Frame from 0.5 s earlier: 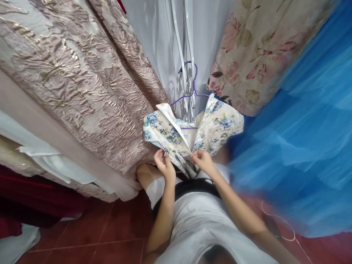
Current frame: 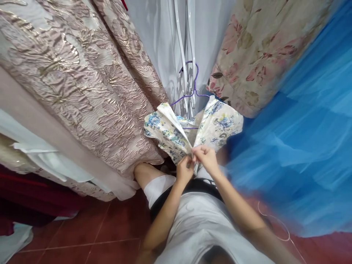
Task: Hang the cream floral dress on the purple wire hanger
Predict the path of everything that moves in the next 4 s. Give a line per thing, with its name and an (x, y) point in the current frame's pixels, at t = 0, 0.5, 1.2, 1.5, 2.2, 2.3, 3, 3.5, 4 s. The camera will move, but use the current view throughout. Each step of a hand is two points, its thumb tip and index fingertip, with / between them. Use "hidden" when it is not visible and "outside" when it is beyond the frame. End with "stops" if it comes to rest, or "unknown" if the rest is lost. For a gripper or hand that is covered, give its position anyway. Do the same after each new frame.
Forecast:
cream dress with blue flowers: (193, 137) (193, 134) (190, 137) (191, 136) (217, 175) (211, 172) (202, 168) (221, 143) (194, 140)
left hand: (192, 163)/(192, 166) (195, 167)/(194, 167) (178, 92)/(178, 96) (136, 108)/(140, 113) (217, 164)/(216, 168) (203, 155)/(202, 159) (190, 164)/(191, 166) (195, 159)/(184, 166) (145, 136)/(147, 134)
right hand: (192, 150)/(193, 154) (195, 103)/(194, 110) (191, 125)/(193, 130) (190, 155)/(192, 158) (189, 181)/(192, 185) (192, 183)/(195, 187) (206, 150)/(204, 154) (235, 103)/(234, 106) (215, 107)/(217, 109)

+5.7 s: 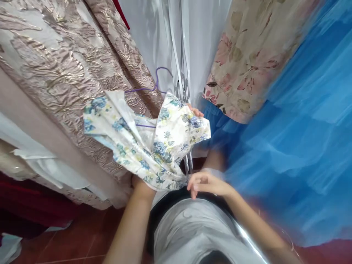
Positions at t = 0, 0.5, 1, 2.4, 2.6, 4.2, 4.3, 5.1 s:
cream dress with blue flowers: (154, 143) (177, 144) (182, 140) (184, 138) (180, 137) (186, 141) (192, 143) (210, 165)
right hand: (193, 189)/(188, 191) (193, 167)/(192, 171) (180, 146)/(182, 150) (184, 147)/(190, 155) (181, 121)/(186, 127) (182, 159)/(185, 162) (183, 163)/(186, 166) (206, 158)/(206, 155)

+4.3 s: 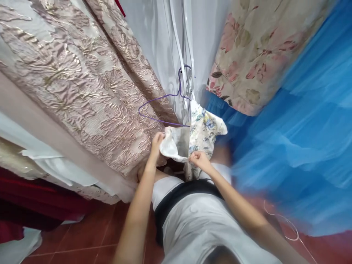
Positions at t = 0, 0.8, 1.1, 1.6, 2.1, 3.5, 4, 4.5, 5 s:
cream dress with blue flowers: (197, 138) (218, 160) (228, 147) (191, 139) (193, 138) hidden hidden (184, 138) (189, 138)
purple wire hanger: (179, 108) (179, 108) (179, 108) (179, 108) (179, 108) hidden hidden (194, 106) (194, 106)
left hand: (164, 133)/(164, 138) (208, 176)/(208, 166) (197, 162)/(194, 164) (150, 139)/(149, 140) (161, 103)/(157, 93) unknown
right hand: (189, 159)/(191, 162) (214, 153)/(214, 150) (242, 120)/(245, 121) (200, 110)/(203, 111) (206, 112)/(206, 107) (194, 216)/(172, 215) (189, 206)/(174, 210) (191, 164)/(188, 165) (192, 157)/(192, 161)

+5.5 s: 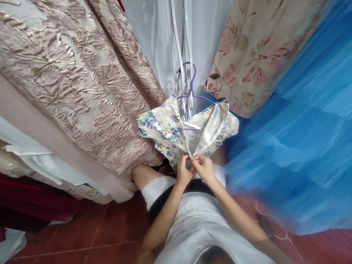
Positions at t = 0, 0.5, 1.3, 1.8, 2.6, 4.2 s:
cream dress with blue flowers: (188, 136) (189, 137) (193, 138) (189, 134) (226, 161) (187, 144)
left hand: (192, 162)/(191, 158) (200, 168)/(199, 175) (187, 135)/(191, 130) (152, 86)/(153, 91) (223, 159)/(225, 162) (142, 131)/(139, 137)
right hand: (191, 158)/(192, 163) (195, 137)/(198, 146) (194, 110)/(196, 118) (190, 139)/(192, 145) unknown

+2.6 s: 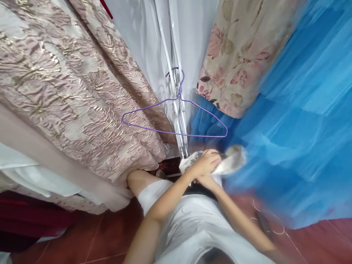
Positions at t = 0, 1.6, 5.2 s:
cream dress with blue flowers: (220, 161) (180, 147) (170, 142)
left hand: (217, 159)/(219, 163) (134, 136)/(132, 142) (162, 158)/(169, 154)

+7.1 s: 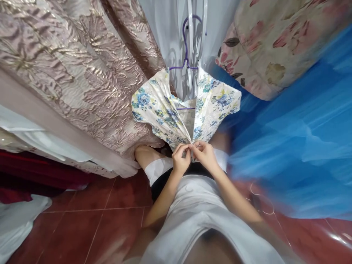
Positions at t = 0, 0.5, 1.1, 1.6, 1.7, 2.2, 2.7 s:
left hand: (189, 148)/(191, 148) (189, 149)/(190, 148) (197, 156)/(198, 158) (187, 135)/(186, 131) (179, 101)/(182, 85) (184, 90)/(180, 91) unknown
right hand: (187, 146)/(192, 151) (191, 146)/(192, 151) (189, 109)/(189, 120) (189, 88)/(188, 98) (186, 90)/(188, 103) (181, 86)/(187, 95) (188, 118)/(196, 124)

